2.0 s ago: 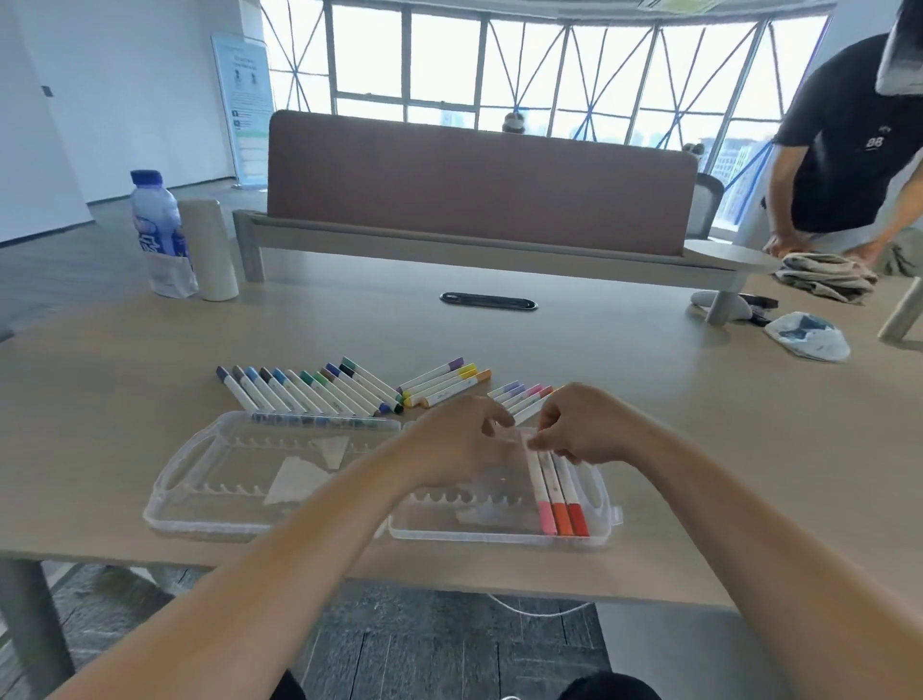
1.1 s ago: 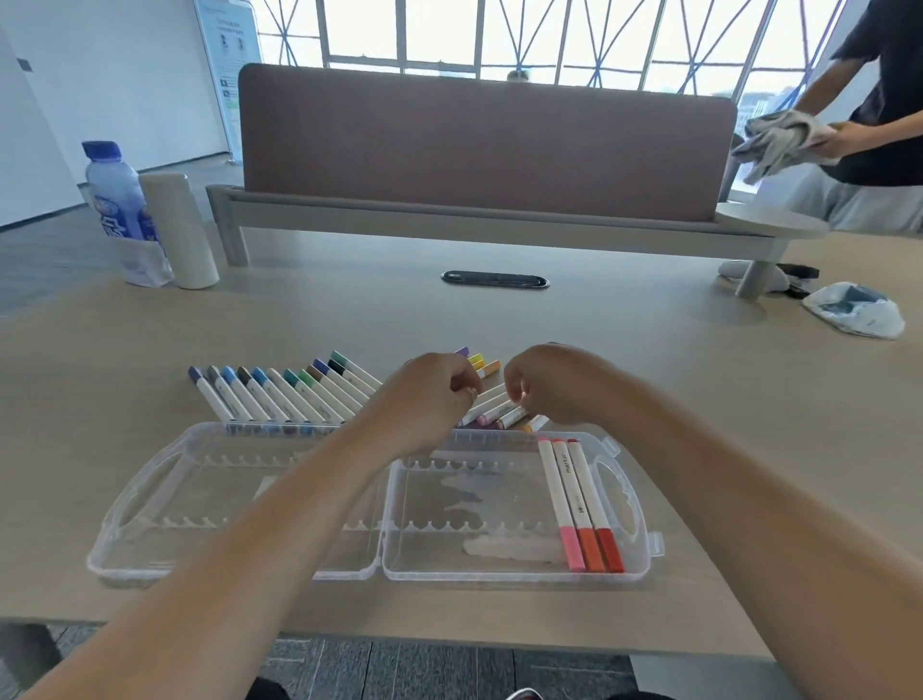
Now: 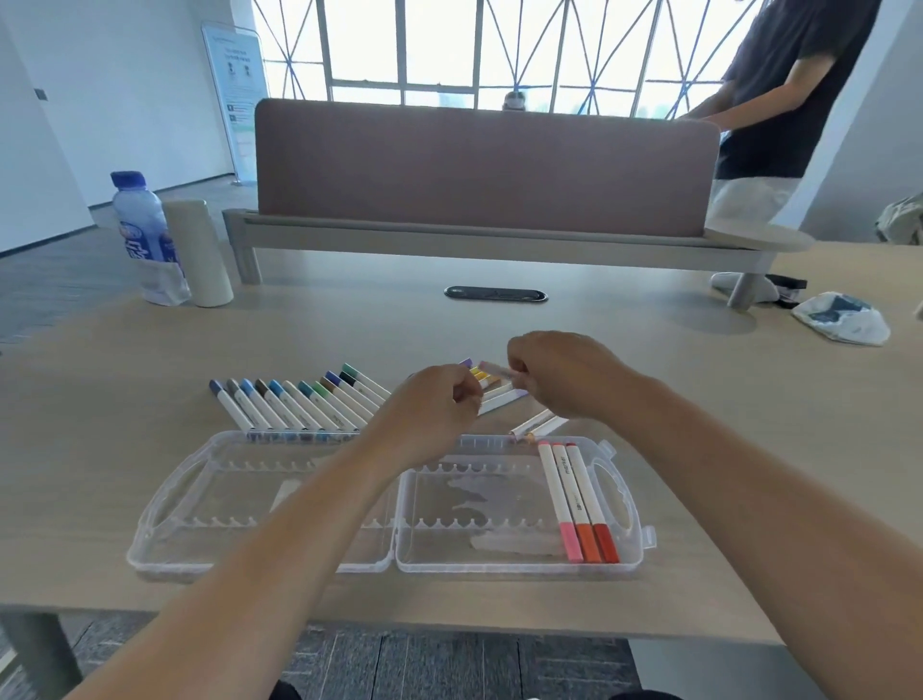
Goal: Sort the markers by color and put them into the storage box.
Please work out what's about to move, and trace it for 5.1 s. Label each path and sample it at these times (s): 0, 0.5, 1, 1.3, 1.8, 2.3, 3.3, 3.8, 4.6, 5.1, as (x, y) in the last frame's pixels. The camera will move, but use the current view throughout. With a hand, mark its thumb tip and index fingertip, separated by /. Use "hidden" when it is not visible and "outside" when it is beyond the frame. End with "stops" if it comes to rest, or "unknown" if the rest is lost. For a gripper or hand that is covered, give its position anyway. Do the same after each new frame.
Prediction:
white marker with light pink cap: (505, 372) (556, 524) (550, 517) (548, 515) stops
white marker with dusty red cap: (532, 423) (532, 423) (532, 423) (532, 423) (532, 423) (532, 423) (505, 414) (530, 396) (532, 500) (528, 497)
left hand: (469, 391)/(482, 402) (540, 485)/(533, 449) (570, 527)/(547, 446) (571, 534)/(555, 461) (566, 521)/(549, 456) (515, 416)/(509, 427) (483, 401)/(485, 411) (476, 411)/(487, 409) (548, 520)/(529, 438) (549, 531)/(530, 451)
right hand: (515, 375)/(524, 375) (541, 461)/(559, 479) (536, 482)/(561, 485) (537, 486)/(556, 488) (544, 479)/(561, 490) (536, 412)/(546, 417) (520, 410)/(510, 405) (520, 389)/(531, 400) (524, 488)/(549, 491) (523, 492)/(548, 491)

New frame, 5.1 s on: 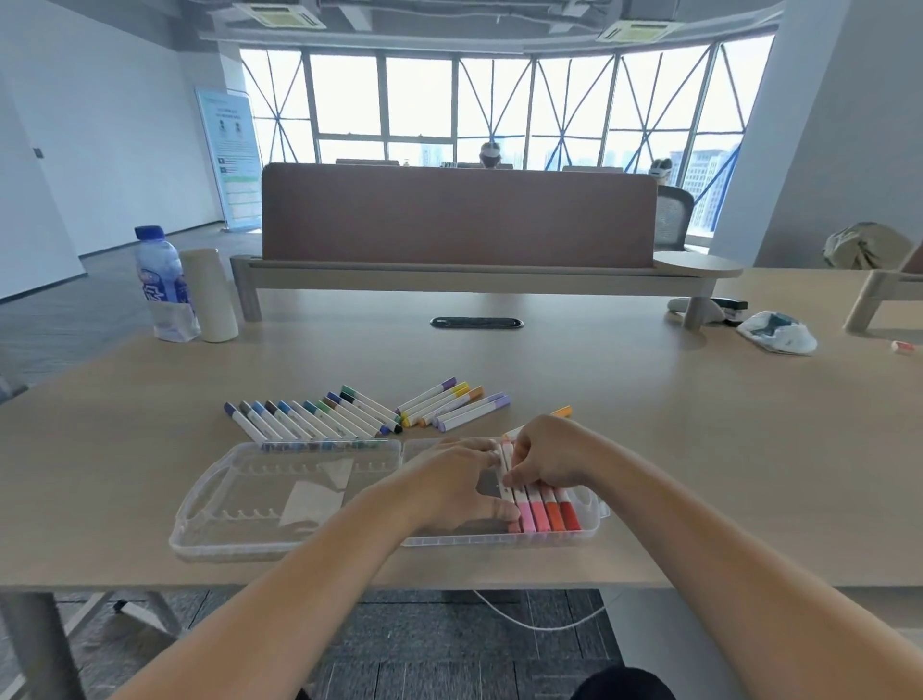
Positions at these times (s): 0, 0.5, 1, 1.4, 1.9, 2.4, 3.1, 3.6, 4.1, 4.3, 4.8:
white marker with ochre cap: (451, 406) (451, 406) (451, 406) (440, 396) (493, 445) (492, 488) stops
left hand: (524, 507)/(507, 447) (468, 432)/(462, 423) (427, 406)/(434, 415) (427, 399)/(436, 403) (464, 437)/(462, 435) (494, 487)/(488, 440) (512, 521)/(492, 446) (513, 518)/(492, 444) (452, 417)/(453, 415) (437, 401)/(441, 401) (385, 376)/(401, 373)
right hand: (502, 481)/(522, 478) (490, 428)/(512, 433) (458, 397)/(446, 398) (463, 396)/(449, 395) (502, 449)/(509, 456) (493, 468)/(513, 482) (490, 485)/(507, 483) (490, 484)/(505, 486) (489, 425)/(500, 438) (471, 409)/(479, 420) (445, 385)/(438, 391)

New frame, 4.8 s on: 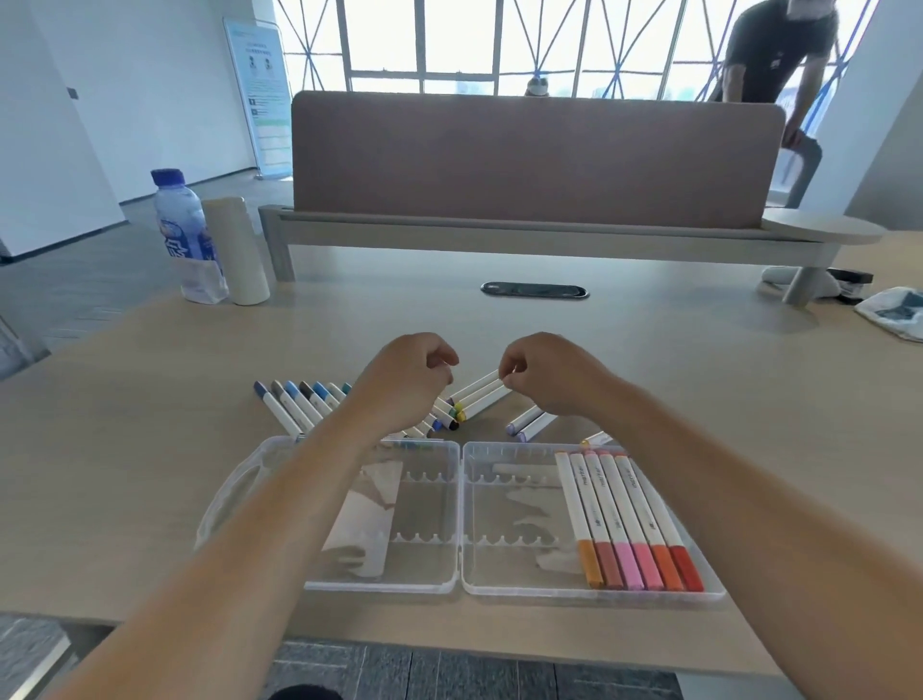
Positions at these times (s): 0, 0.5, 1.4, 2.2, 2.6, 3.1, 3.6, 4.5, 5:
white marker with light orange cap: (598, 439) (598, 439) (609, 443) (572, 430) stops
left hand: (441, 363)/(459, 360) (452, 366)/(473, 368) (480, 371)/(504, 372) (470, 369)/(496, 370) (472, 375)/(496, 377) (480, 379)/(503, 380) (478, 377)/(500, 380) (457, 367)/(483, 370) (449, 367)/(473, 370)
right hand: (511, 374)/(501, 381) (515, 390)/(488, 382) (587, 406)/(571, 411) (558, 381)/(536, 393) (552, 402)/(537, 409) (546, 415)/(530, 411) (545, 407)/(533, 403) (543, 410)/(525, 404) (511, 378)/(493, 379)

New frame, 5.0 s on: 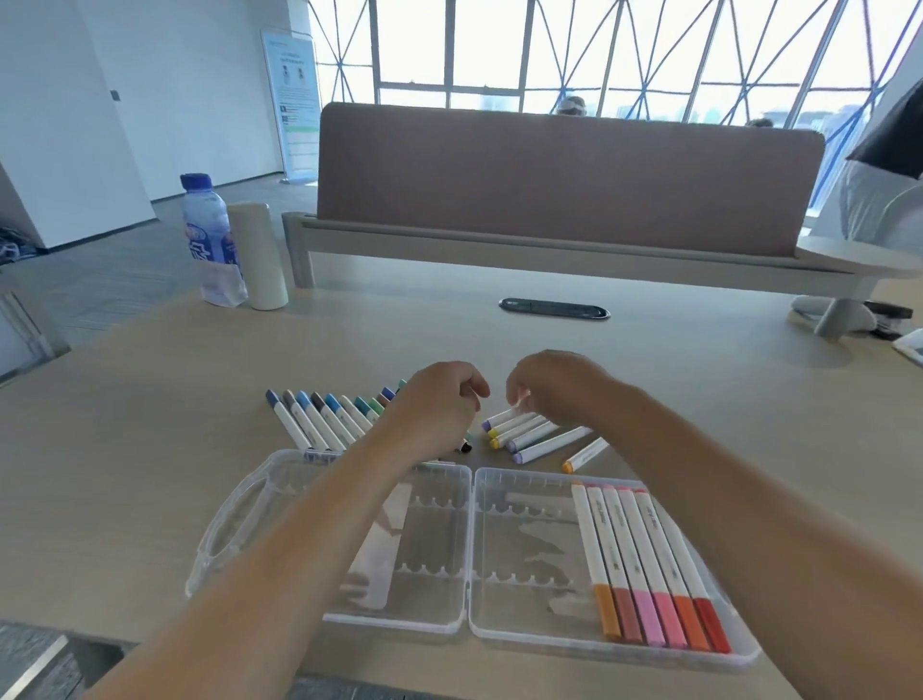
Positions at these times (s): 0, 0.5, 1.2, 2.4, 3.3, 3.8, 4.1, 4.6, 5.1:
white marker with dark purple cap: (503, 416) (504, 375) (582, 569) (571, 554) stops
white marker with lilac cap: (552, 445) (552, 445) (552, 445) (552, 445) (572, 428) (564, 541) (559, 547) (555, 546) (553, 555)
left hand: (465, 387)/(489, 392) (469, 394)/(484, 388) (577, 561)/(566, 481) (507, 426)/(518, 429) (513, 439)/(516, 441) (549, 546)/(554, 466) (588, 587)/(560, 474) (592, 604)/(561, 493) (523, 445)/(515, 447)
right hand: (527, 401)/(509, 401) (520, 374)/(526, 375) (578, 517)/(602, 545) (576, 435)/(572, 434) (566, 424)/(579, 428) (551, 516)/(591, 546) (557, 533)/(587, 547) (553, 541)/(579, 553) (577, 429)/(575, 430)

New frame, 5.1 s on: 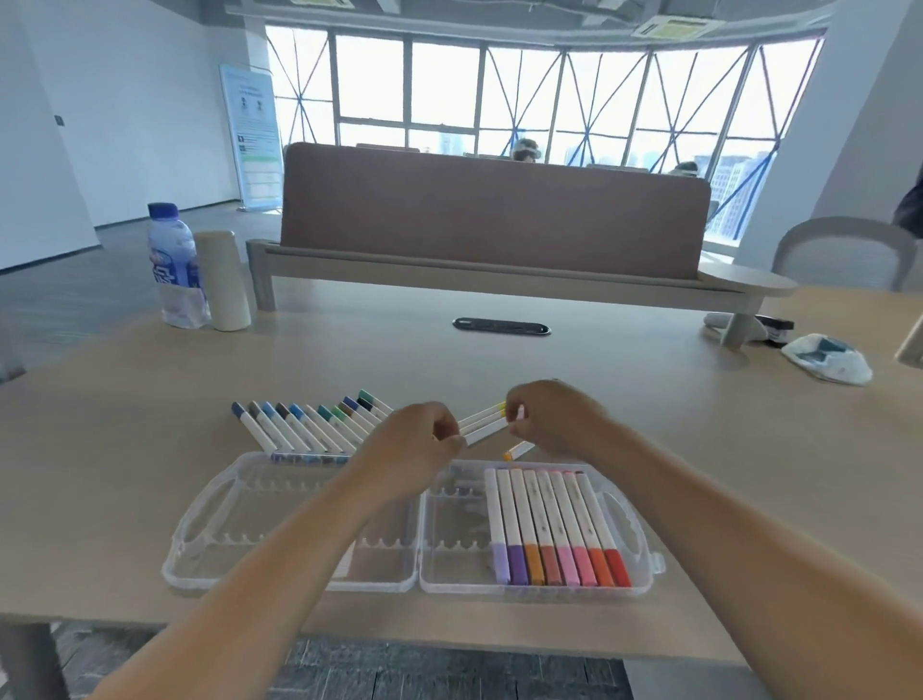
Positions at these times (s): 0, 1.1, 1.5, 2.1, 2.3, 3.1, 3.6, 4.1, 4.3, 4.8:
white marker with pale lavender cap: (486, 430) (502, 483) (482, 531) (482, 530) (482, 527) (483, 538) stops
white marker with light orange cap: (521, 449) (521, 449) (521, 449) (521, 449) (521, 449) (538, 440) (503, 440) (474, 516) (467, 530) (469, 523)
left hand: (466, 434)/(459, 438) (454, 466)/(458, 460) (481, 515)/(481, 469) (498, 552)/(481, 479) (498, 549)/(482, 477) (489, 454)/(484, 449) (452, 441)/(456, 439) (448, 495)/(452, 450) (466, 513)/(469, 452) (480, 540)/(473, 472)
right hand: (514, 422)/(513, 424) (498, 476)/(517, 491) (481, 499)/(505, 522) (476, 517)/(504, 526) (476, 518)/(504, 525) (554, 431)/(541, 424) (524, 432)/(520, 432) (470, 505)/(488, 521) (466, 491)/(495, 518) (465, 513)/(494, 517)

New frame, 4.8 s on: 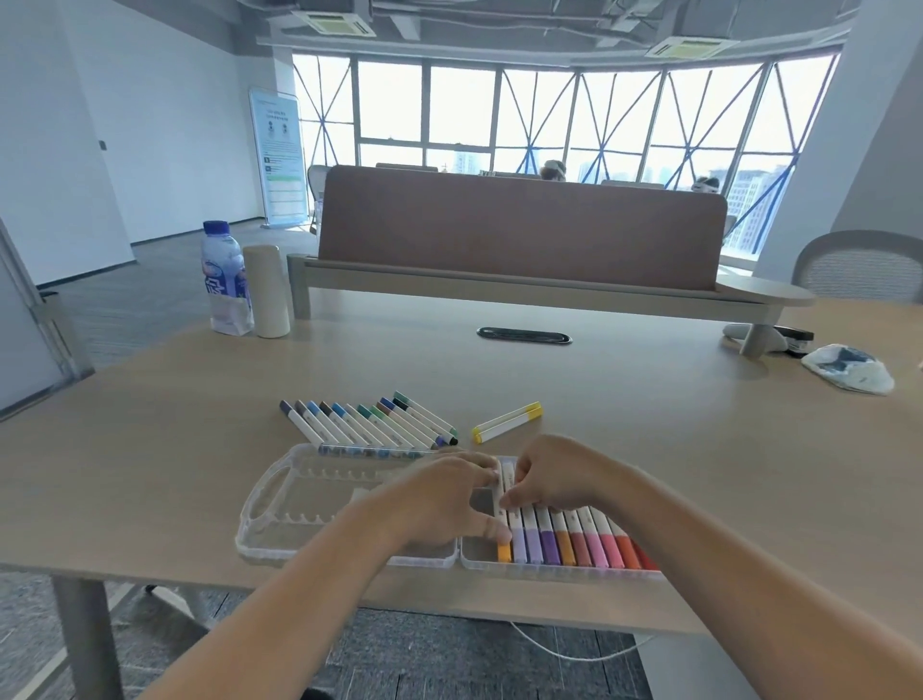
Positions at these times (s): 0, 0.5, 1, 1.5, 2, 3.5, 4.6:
white marker with golden yellow cap: (509, 424) (509, 424) (499, 434) (503, 497) (487, 510) (488, 518) (488, 518)
white marker with lemon yellow cap: (505, 419) (505, 419) (505, 419) (505, 419) (505, 419) (493, 428) (471, 512)
left hand: (514, 525)/(506, 465) (467, 413)/(470, 413) (467, 411)/(470, 412) (477, 486)/(482, 453) (507, 528)/(491, 458) (466, 434)/(464, 428) (492, 539)/(479, 464)
right hand: (500, 502)/(526, 505) (523, 415)/(508, 410) (515, 423)/(511, 422) (502, 487)/(517, 504) (485, 495)/(511, 505) (506, 432)/(519, 431) (465, 495)/(496, 505)

